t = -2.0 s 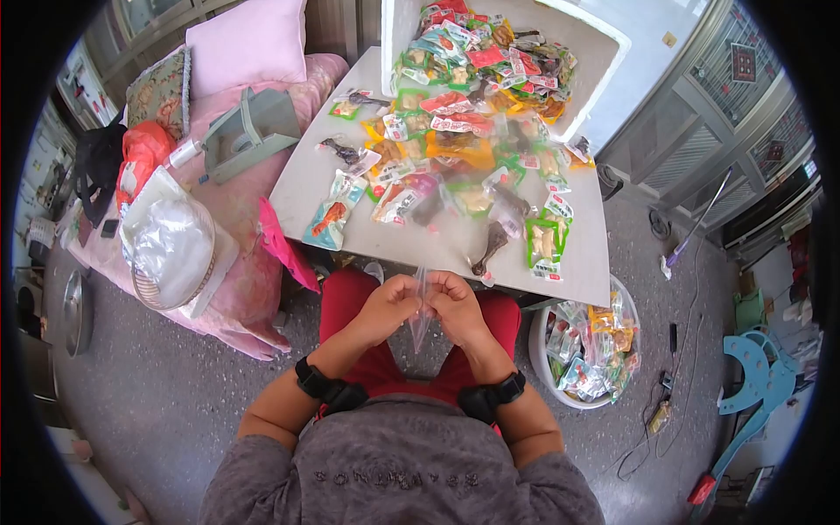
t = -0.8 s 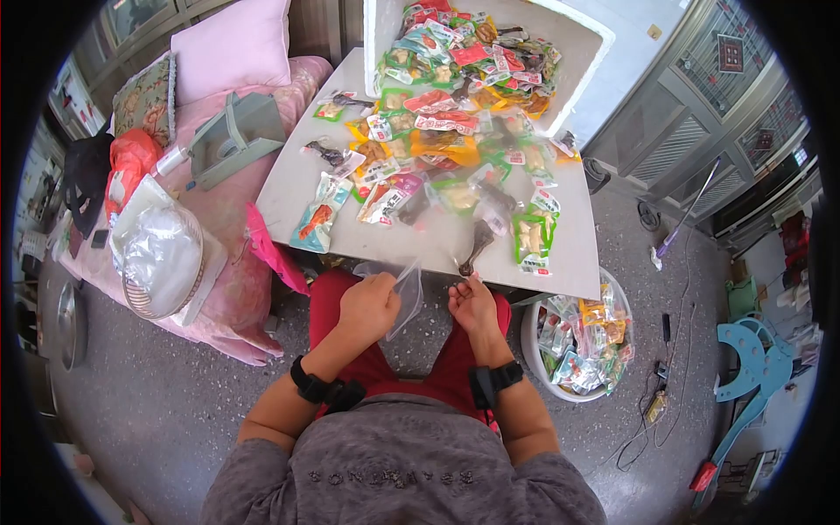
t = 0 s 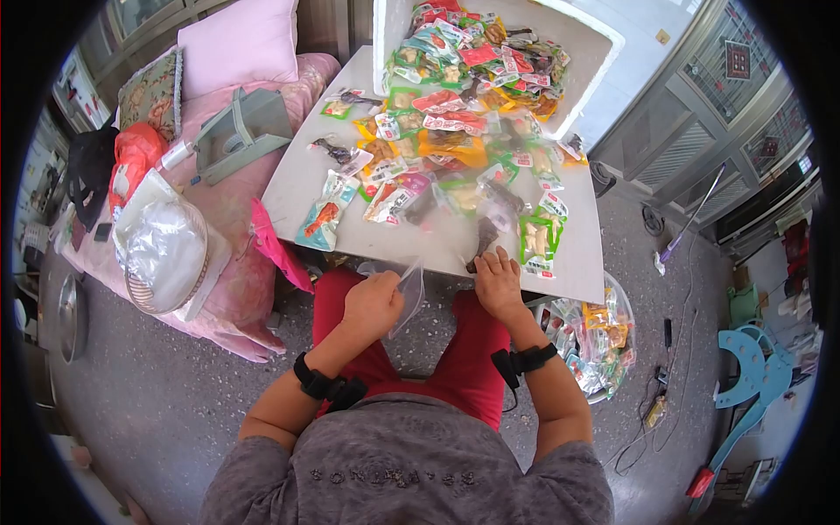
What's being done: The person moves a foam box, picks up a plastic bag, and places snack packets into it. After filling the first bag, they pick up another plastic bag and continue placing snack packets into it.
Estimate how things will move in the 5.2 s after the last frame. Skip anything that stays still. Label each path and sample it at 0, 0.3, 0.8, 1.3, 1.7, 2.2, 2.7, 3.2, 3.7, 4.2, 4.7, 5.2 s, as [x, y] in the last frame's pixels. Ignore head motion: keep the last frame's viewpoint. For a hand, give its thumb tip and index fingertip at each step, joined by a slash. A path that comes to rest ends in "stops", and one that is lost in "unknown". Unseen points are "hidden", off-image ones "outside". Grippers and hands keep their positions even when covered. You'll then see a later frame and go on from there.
clear plastic zip bag: [400, 291] [403, 290] [438, 284] [433, 290] [432, 300] [287, 149] [365, 224] [386, 224] [383, 237] [366, 232] [356, 227] [360, 236]
dark drumstick snack packet: [487, 236] [487, 229] [447, 258] [454, 264] [454, 278] [495, 258] [453, 276] [451, 270] [406, 243] [367, 234] [358, 231] [361, 238]
dark drumstick snack packet: [420, 206] [420, 206] [420, 206] [420, 206] [420, 206] [420, 206] [420, 206] [420, 206] [420, 206] [420, 206] [424, 204] [458, 237]
left hand: [393, 291]/[392, 287] [396, 293]/[396, 286] [427, 284]/[431, 278] [404, 269]/[406, 266] [402, 274]/[408, 271] [310, 185]/[308, 187] [398, 240]/[396, 240] [412, 247]/[408, 246] [432, 260]/[426, 258] [389, 235]/[387, 233] [384, 233]/[383, 232] [400, 235]/[399, 235]
right hand: [479, 279]/[479, 260] [492, 252]/[492, 249] [455, 254]/[456, 251] [509, 245]/[495, 240] [487, 272]/[484, 267] [521, 262]/[521, 257] [481, 267]/[478, 264] [472, 261]/[470, 257] [429, 252]/[423, 244] [400, 233]/[392, 234] [412, 226]/[416, 214] [454, 276]/[462, 254]

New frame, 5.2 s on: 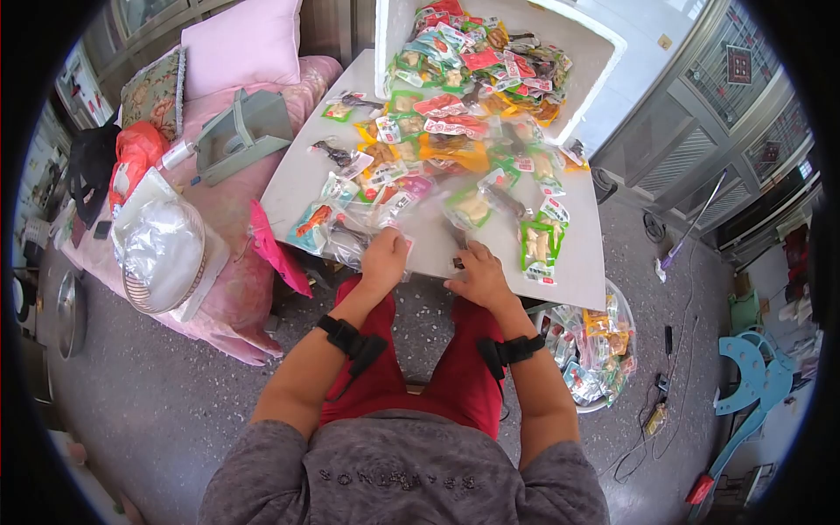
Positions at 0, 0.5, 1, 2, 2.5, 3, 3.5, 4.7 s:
clear plastic zip bag: [358, 239] [360, 238] [362, 237] [365, 239] [364, 240] [369, 244] [377, 244] [366, 234]
dark drumstick snack packet: [458, 241] [457, 254] [477, 262] [471, 239] [479, 239] [461, 255] [414, 248] [367, 229]
left hand: [399, 239]/[398, 239] [404, 240]/[401, 239] [406, 241]/[403, 241] [408, 240]/[406, 241] [409, 240]/[406, 240] [418, 243]/[414, 240] [422, 249]/[417, 250] [412, 236]/[410, 234]
right hand: [453, 281]/[461, 259] [463, 286]/[462, 273] [485, 236]/[479, 228] [496, 267]/[484, 265] [501, 256]/[502, 245] [485, 273]/[478, 256] [438, 264]/[430, 261] [485, 206]/[493, 204]

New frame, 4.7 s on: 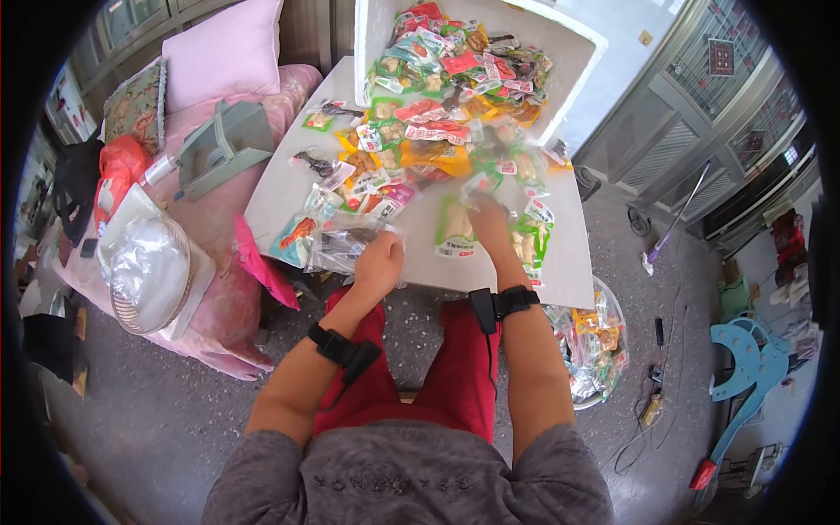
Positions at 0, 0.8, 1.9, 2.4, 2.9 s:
dark drumstick snack packet: [486, 199] [485, 191] [459, 239] stops
right hand: [469, 211]/[476, 209] [483, 177]/[488, 177] [424, 260]/[425, 254] [486, 243]/[502, 232] [493, 238]/[489, 233]

